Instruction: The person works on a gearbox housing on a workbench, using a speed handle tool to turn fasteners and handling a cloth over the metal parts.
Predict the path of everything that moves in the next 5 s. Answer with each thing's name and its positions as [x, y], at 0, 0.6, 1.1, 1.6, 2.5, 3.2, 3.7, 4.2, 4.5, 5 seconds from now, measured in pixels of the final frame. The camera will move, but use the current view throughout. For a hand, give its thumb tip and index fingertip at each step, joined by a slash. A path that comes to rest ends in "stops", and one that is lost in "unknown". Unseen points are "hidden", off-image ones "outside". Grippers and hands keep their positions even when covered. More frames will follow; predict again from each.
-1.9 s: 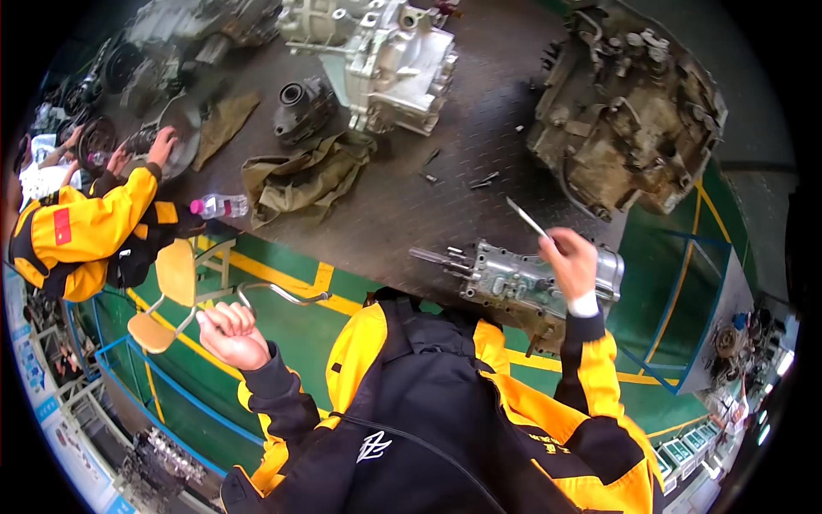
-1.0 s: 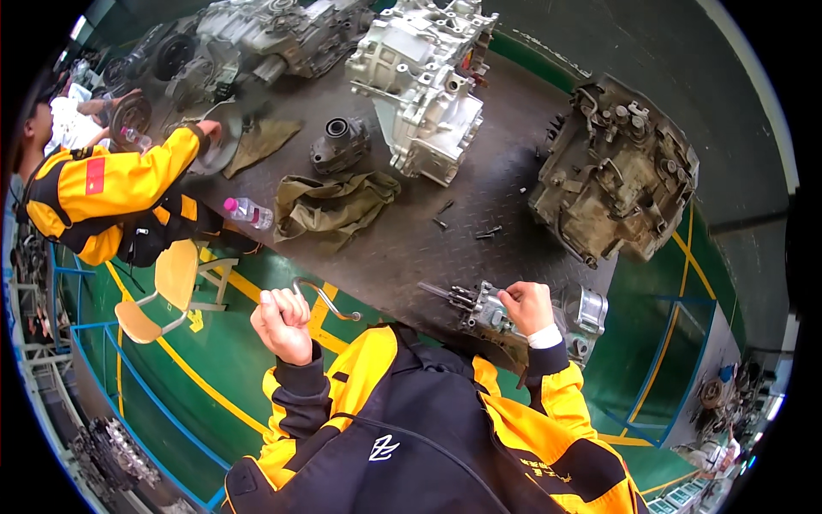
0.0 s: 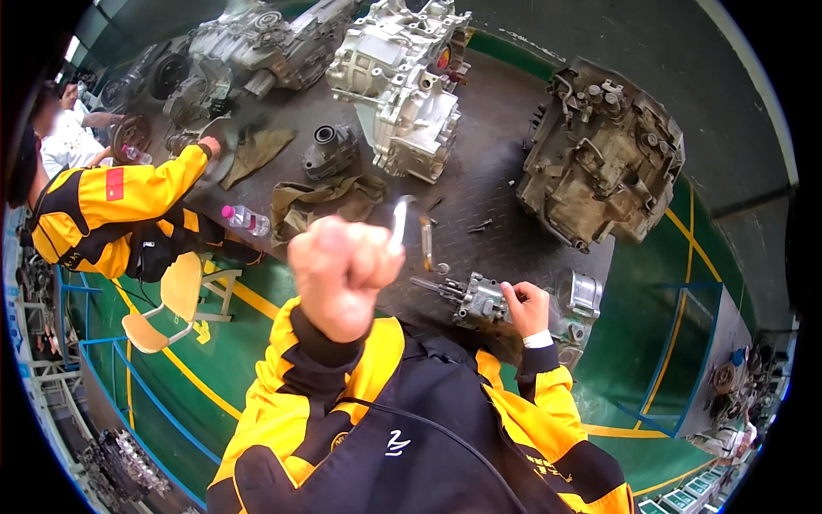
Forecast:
chrome speed handle wrench: [421, 229] [538, 230] [543, 224] [502, 287] [512, 284] [519, 282] [514, 274] [510, 267] [514, 285] [510, 281]
left hand: [318, 224]/[338, 278] [494, 174]/[476, 248] [536, 218]/[492, 268] [551, 193]/[527, 230] [597, 276]/[572, 288] [591, 346]/[580, 339] [610, 278]/[589, 293] [601, 274]/[570, 283] [572, 226]/[530, 250] [618, 264]/[581, 283]
right hand: [506, 286]/[512, 294] [521, 307]/[527, 313] [514, 305]/[521, 302] [475, 315]/[479, 313] [438, 265]/[449, 273] [479, 252]/[482, 255] [454, 290]/[452, 292] [513, 251]/[511, 252] [500, 296]/[500, 291] [440, 289]/[467, 297]

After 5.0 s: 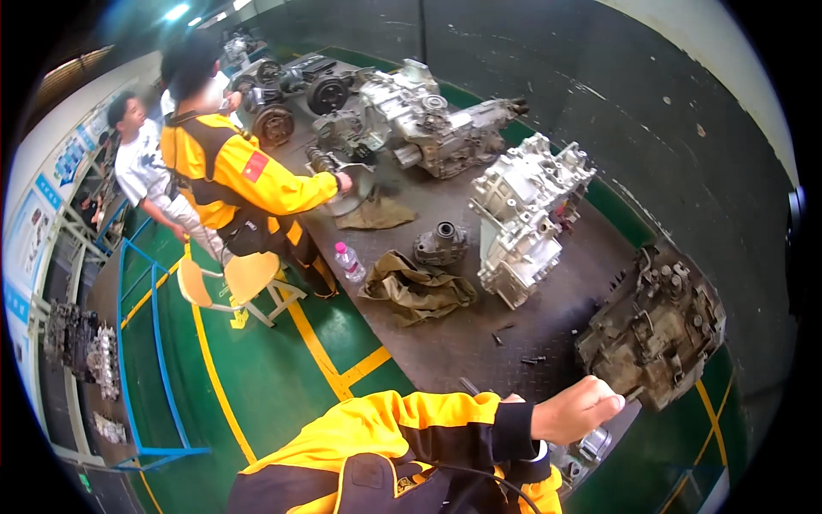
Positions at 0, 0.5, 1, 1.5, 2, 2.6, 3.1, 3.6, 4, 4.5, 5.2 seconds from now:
chrome speed handle wrench: [543, 399] [542, 393] [528, 395] [542, 392] [548, 395] [539, 381] [532, 369] [548, 374] [562, 377] [578, 381] [524, 387]
left hand: [625, 402]/[594, 412] [578, 339]/[548, 357] [610, 419]/[581, 415] [609, 420]/[582, 422] [611, 432]/[586, 432] [606, 388]/[579, 395] [596, 405]/[567, 407] [601, 389]/[586, 392] [602, 415]/[599, 411] [593, 422]/[589, 425] [606, 355]/[591, 371]
right hand: [487, 388]/[504, 403] [524, 402]/[519, 410] [482, 377]/[487, 381] [498, 367]/[497, 372] [509, 358]/[518, 379] [488, 403]/[500, 402] [496, 349]/[504, 348] [503, 377]/[501, 381] [504, 371]/[509, 374] [543, 363]/[554, 343] [498, 389]/[498, 359]

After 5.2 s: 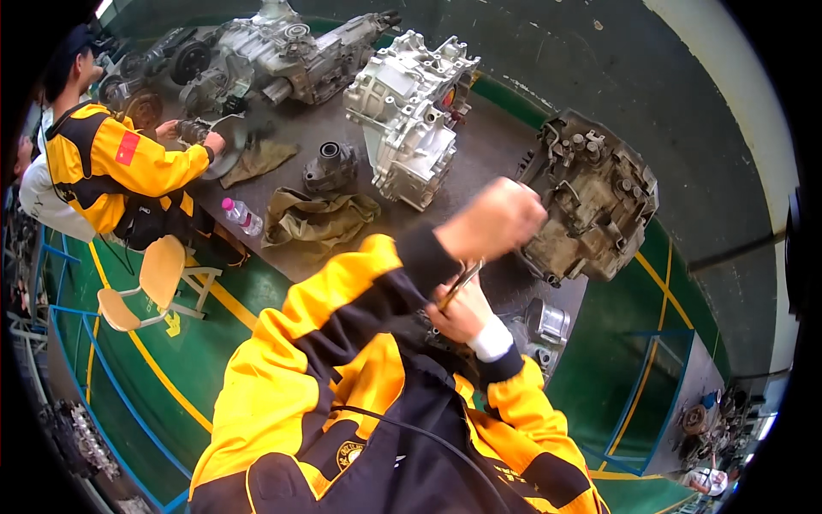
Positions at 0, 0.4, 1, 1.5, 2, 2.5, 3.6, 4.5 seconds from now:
chrome speed handle wrench: [459, 285] [459, 293] [474, 276] [487, 263] [468, 275] hidden [501, 251] [463, 262]
left hand: [541, 229]/[529, 250] [541, 235]/[521, 257] [530, 254]/[522, 257] [512, 216]/[492, 240] [547, 228]/[523, 251] [575, 263]/[569, 267] [481, 290]/[476, 269] [458, 305]/[449, 303]
right hand: [433, 296]/[422, 264] [441, 299]/[427, 262] [477, 261]/[475, 219] [482, 289]/[478, 248] [442, 296]/[431, 261] [431, 280]/[435, 243] [448, 257]/[454, 261] [454, 225]/[438, 263]

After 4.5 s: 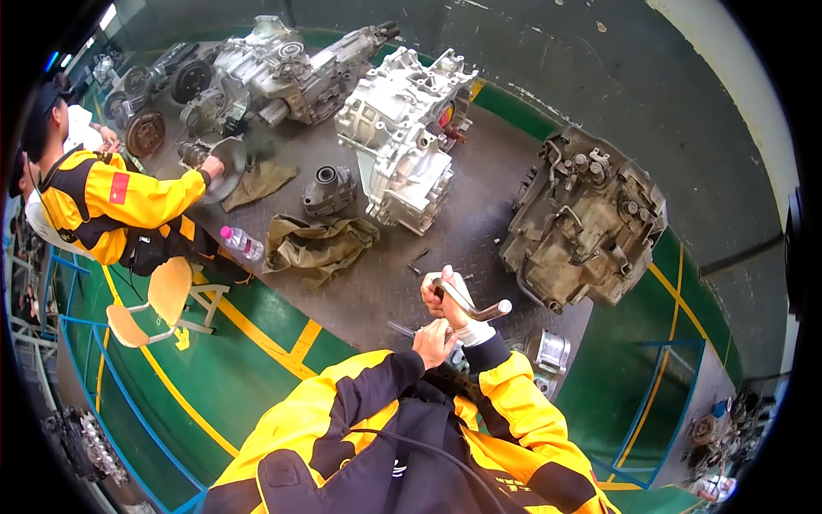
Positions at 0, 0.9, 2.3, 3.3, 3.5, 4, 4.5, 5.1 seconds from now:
chrome speed handle wrench: [456, 298] [486, 335] [533, 374] [536, 390] [509, 350] [478, 326] [455, 321] [475, 347]
left hand: [457, 333]/[448, 331] [417, 280]/[418, 272] [438, 368]/[440, 361] [440, 374]/[432, 364] [431, 380]/[426, 361] [441, 373]/[439, 362] [439, 369]/[436, 359] [481, 362]/[479, 379]
right hand: [447, 262]/[431, 298] [430, 285]/[438, 306] [494, 315]/[495, 342] [504, 354]/[495, 372] [483, 326]/[479, 343] [450, 307]/[445, 314] [445, 310]/[447, 319] [448, 325]/[450, 325]

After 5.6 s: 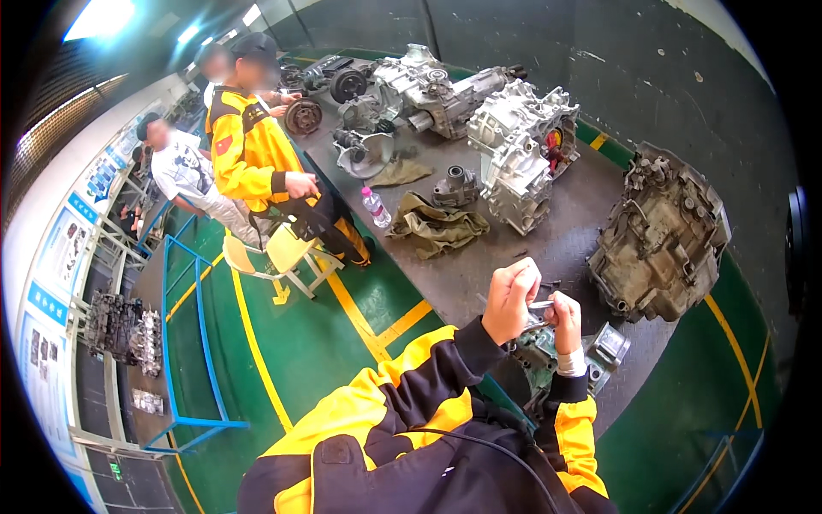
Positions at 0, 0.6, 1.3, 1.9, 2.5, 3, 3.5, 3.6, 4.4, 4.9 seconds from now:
chrome speed handle wrench: [541, 306] hidden hidden [538, 333] hidden hidden hidden [542, 308] [552, 307] [532, 331]
left hand: [527, 268]/[527, 292] [545, 294]/[543, 311] [541, 281]/[545, 304] [535, 281]/[541, 303] [556, 298]/[559, 315] [561, 283]/[561, 306] [535, 287]/[543, 304] [531, 278]/[540, 295] [539, 286]/[549, 303] [562, 285]/[564, 301]
right hand: [552, 301]/[551, 314] [498, 322]/[491, 317] [470, 341]/[463, 333] [537, 351]/[527, 346] [523, 303]/[518, 288] [492, 366]/[489, 359] [523, 293]/[518, 286] [543, 310]/[536, 303] [541, 312]/[540, 293] [494, 302]/[496, 287]

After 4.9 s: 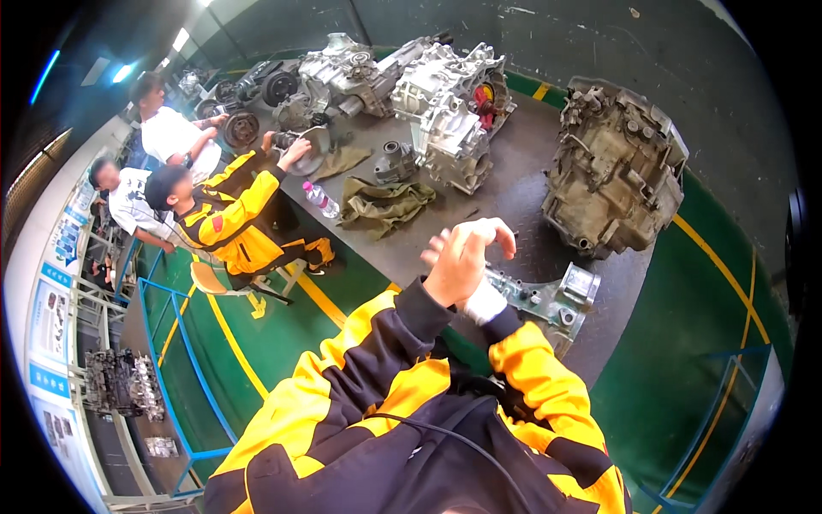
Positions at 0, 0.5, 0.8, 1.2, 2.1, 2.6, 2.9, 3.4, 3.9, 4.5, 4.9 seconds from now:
chrome speed handle wrench: [491, 289] [473, 318] [469, 283] [472, 282] [491, 276] [502, 272] [490, 279] [470, 289] [460, 264] [464, 280] [467, 293]
left hand: [505, 234]/[515, 251] [489, 232]/[505, 251] [429, 237]/[451, 223] [394, 396]/[393, 401] [512, 215]/[513, 251] [487, 193]/[482, 226] [511, 247]/[512, 264] [451, 216]/[447, 251] [475, 260]/[490, 266] [460, 218]/[462, 250] [453, 229]/[453, 260]
right hand: [450, 266]/[451, 250] [465, 324]/[462, 300] [444, 305]/[452, 327] [448, 301]/[457, 328] [451, 286]/[450, 302] [497, 288]/[491, 289] [435, 295]/[430, 290] [467, 308]/[470, 319] [443, 252]/[466, 261] [427, 312]/[423, 310] [474, 314]/[481, 322]

